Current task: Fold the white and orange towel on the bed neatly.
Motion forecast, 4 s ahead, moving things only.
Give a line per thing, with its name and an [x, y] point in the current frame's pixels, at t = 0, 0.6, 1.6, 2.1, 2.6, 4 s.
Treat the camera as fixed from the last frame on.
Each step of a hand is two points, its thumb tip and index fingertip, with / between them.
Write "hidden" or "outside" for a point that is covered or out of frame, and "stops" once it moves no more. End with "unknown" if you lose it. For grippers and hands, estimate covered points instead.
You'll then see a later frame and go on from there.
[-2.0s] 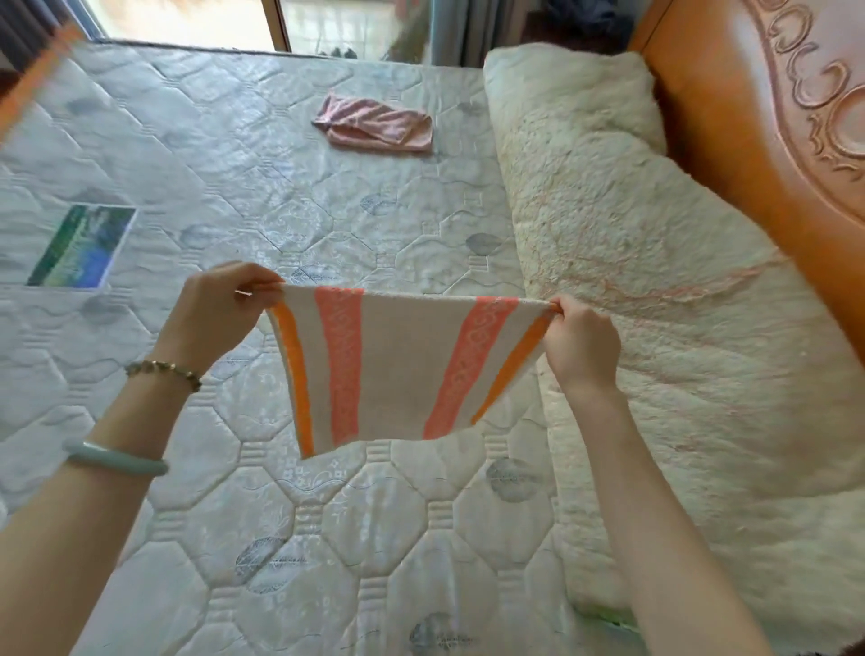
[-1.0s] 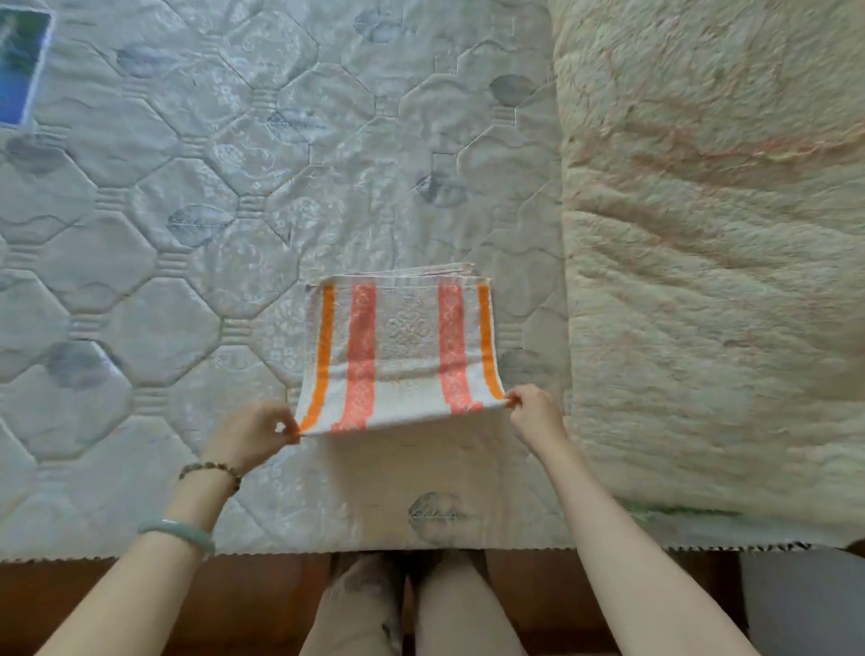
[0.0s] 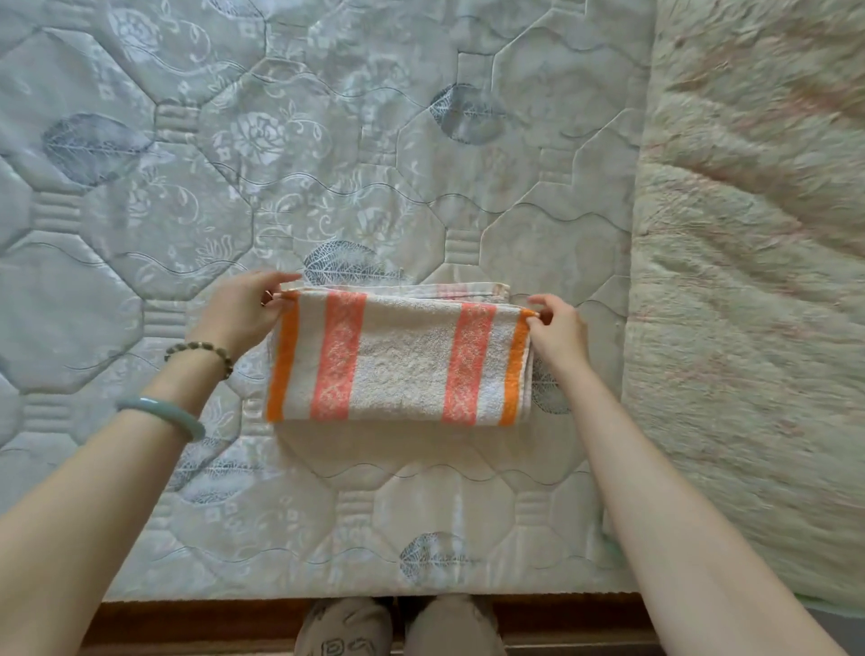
white and orange striped towel: [400, 357] [382, 350] [374, 284] [346, 365] [375, 361] [345, 366]
left hand: [287, 299]/[298, 275] [254, 313]/[252, 310] [218, 283]/[208, 272] [150, 326]/[144, 307] [366, 366]/[357, 321] [368, 358]/[376, 344]
right hand: [533, 319]/[525, 305] [508, 291]/[503, 286] [541, 227]/[533, 215] [563, 304]/[552, 291] [414, 356]/[415, 317] [406, 390]/[413, 368]

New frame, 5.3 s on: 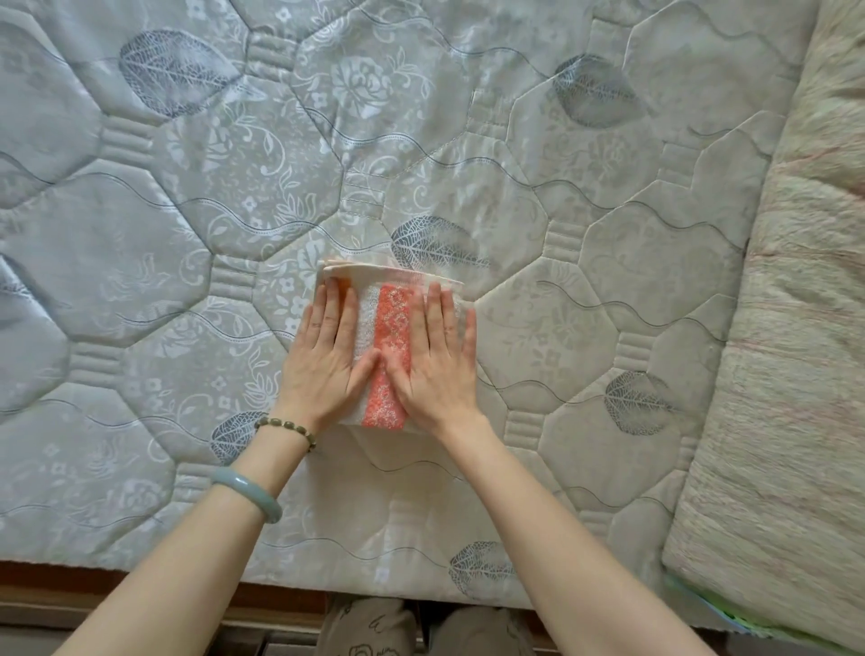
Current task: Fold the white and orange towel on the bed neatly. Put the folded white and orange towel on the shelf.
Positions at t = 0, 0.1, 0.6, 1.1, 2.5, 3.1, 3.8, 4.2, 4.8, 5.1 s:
white and orange striped towel: [391, 346] [392, 348] [386, 348] [383, 466] hidden hidden hidden hidden hidden hidden
left hand: [380, 344]/[346, 289] [378, 343]/[342, 290] [352, 318]/[333, 331] [271, 417]/[364, 410] unknown
right hand: [386, 347]/[423, 297] [387, 364]/[421, 314] [414, 365]/[421, 355] [417, 511]/[379, 459] unknown

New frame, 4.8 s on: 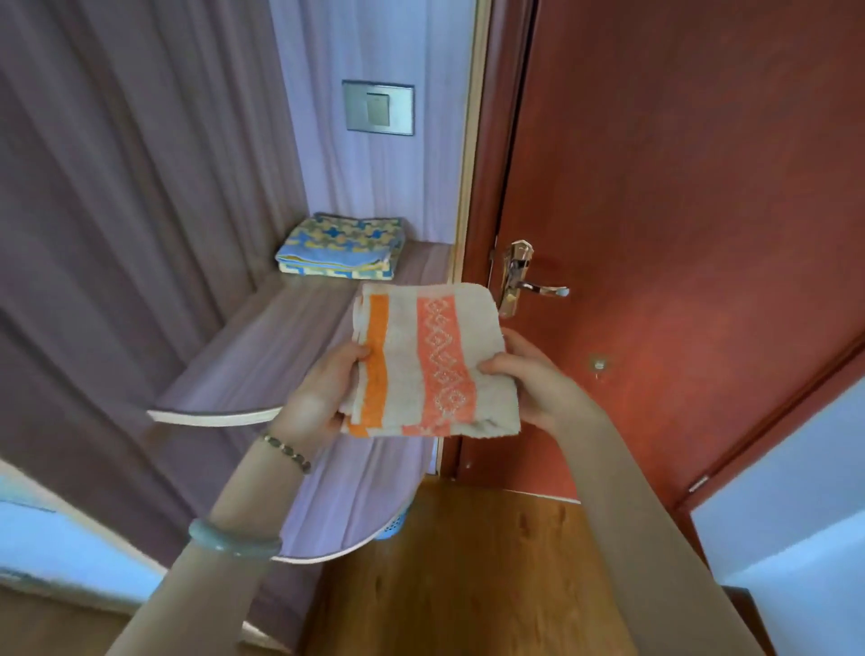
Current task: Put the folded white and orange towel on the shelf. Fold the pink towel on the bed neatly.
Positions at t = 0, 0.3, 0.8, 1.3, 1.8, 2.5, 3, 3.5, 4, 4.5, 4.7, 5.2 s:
white and orange striped towel: [428, 361] [332, 322] [302, 309] [278, 320] [288, 312] hidden hidden hidden hidden hidden hidden hidden
left hand: [368, 350]/[385, 357] [275, 315]/[288, 321] [278, 287]/[257, 282] [320, 304]/[266, 317] [296, 312]/[235, 318] unknown
right hand: [475, 370]/[470, 335] [375, 321]/[367, 291] [343, 291]/[362, 305] [299, 314]/[278, 295] [291, 309]/[263, 286] unknown

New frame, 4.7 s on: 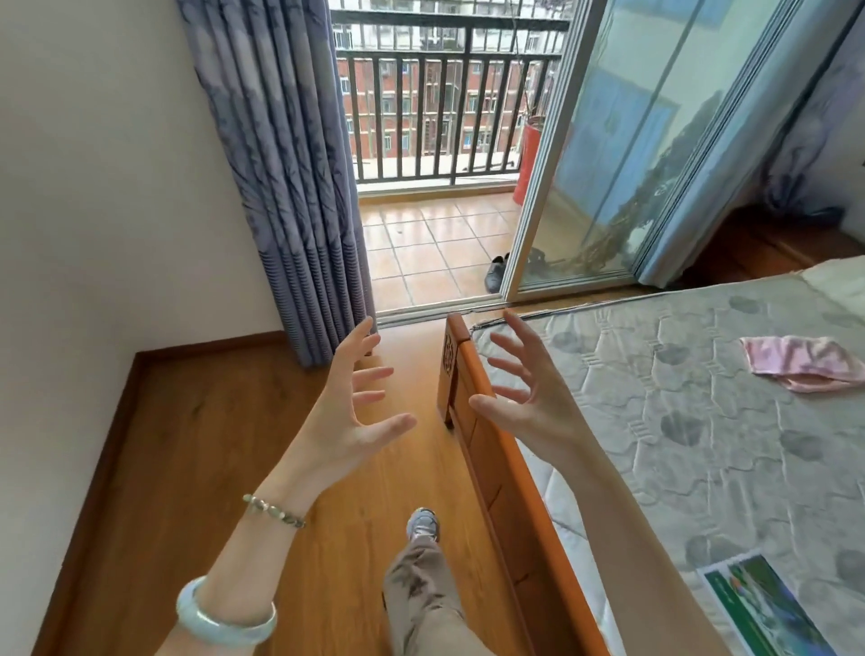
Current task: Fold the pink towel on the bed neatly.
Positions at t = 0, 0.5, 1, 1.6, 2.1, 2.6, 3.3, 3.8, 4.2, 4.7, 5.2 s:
left hand: [422, 414]/[376, 315] [418, 195]/[393, 147] [416, 130]/[413, 102] [472, 110]/[483, 95] [573, 102]/[592, 84] [673, 118]/[701, 104] [791, 157]/[831, 152] outside outside [842, 351]/[847, 362] [826, 365]/[831, 364]
right hand: [467, 399]/[499, 309] [454, 207]/[482, 155] [453, 152]/[485, 122] [502, 127]/[537, 109] [598, 120]/[637, 107] [687, 139]/[730, 133] [801, 163]/[847, 158] outside [862, 262]/outside [778, 354]/[781, 366] [769, 365]/[770, 370]

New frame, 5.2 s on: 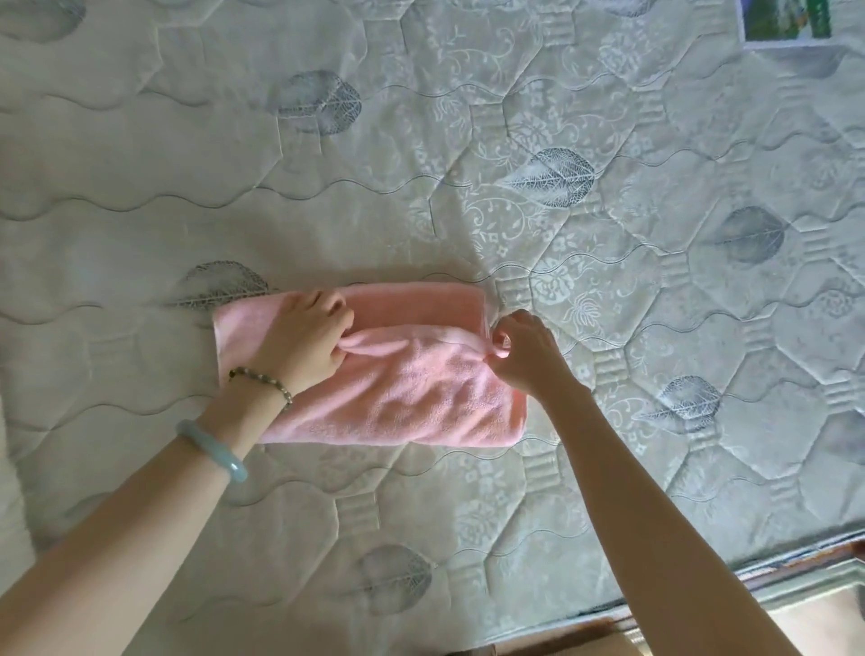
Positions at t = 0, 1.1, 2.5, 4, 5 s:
pink towel: [374, 368] [369, 369] [261, 48] [388, 397] [385, 395]
left hand: [334, 348]/[334, 342] [257, 375]/[261, 356] unknown
right hand: [492, 355]/[495, 344] [467, 354]/[469, 359] unknown

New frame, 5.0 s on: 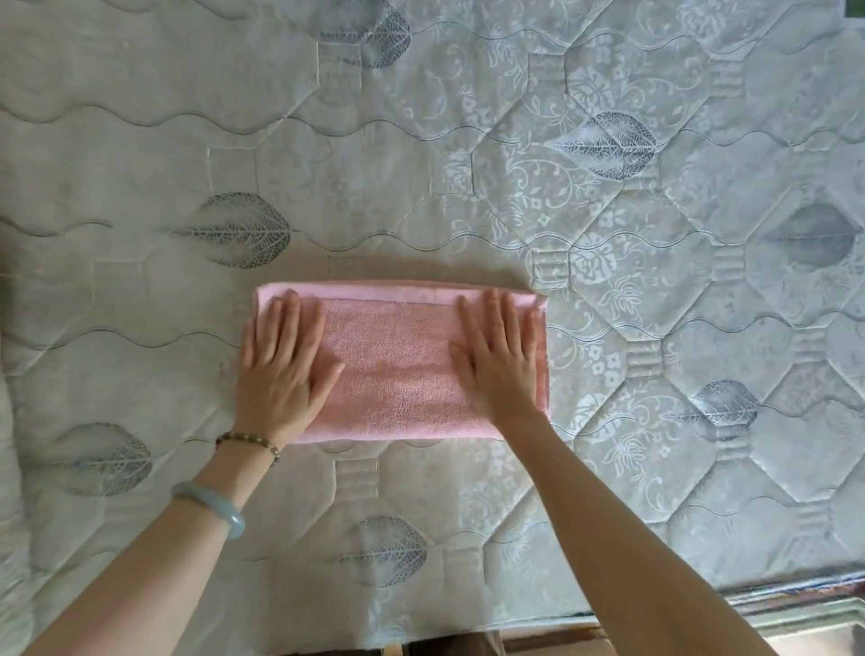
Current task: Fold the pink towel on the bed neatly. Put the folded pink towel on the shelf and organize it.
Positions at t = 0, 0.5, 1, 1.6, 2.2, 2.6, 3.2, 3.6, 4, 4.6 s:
pink towel: [399, 361] [398, 358] [378, 365] [321, 355] [329, 357] [327, 357] [322, 364] [382, 464] hidden hidden
left hand: [338, 359]/[313, 308] [446, 411]/[421, 315] [339, 333]/[351, 324] [272, 341]/[271, 304] [322, 358]/[304, 308] [296, 354]/[240, 316] [277, 343]/[281, 353] [294, 446]/[274, 446] unknown
right hand: [457, 342]/[469, 299] [518, 360]/[545, 348] [445, 372]/[462, 317] [338, 353]/[340, 298] [338, 356]/[348, 309] [382, 347]/[413, 316] [356, 374]/[372, 360] [450, 481]/[469, 445] unknown

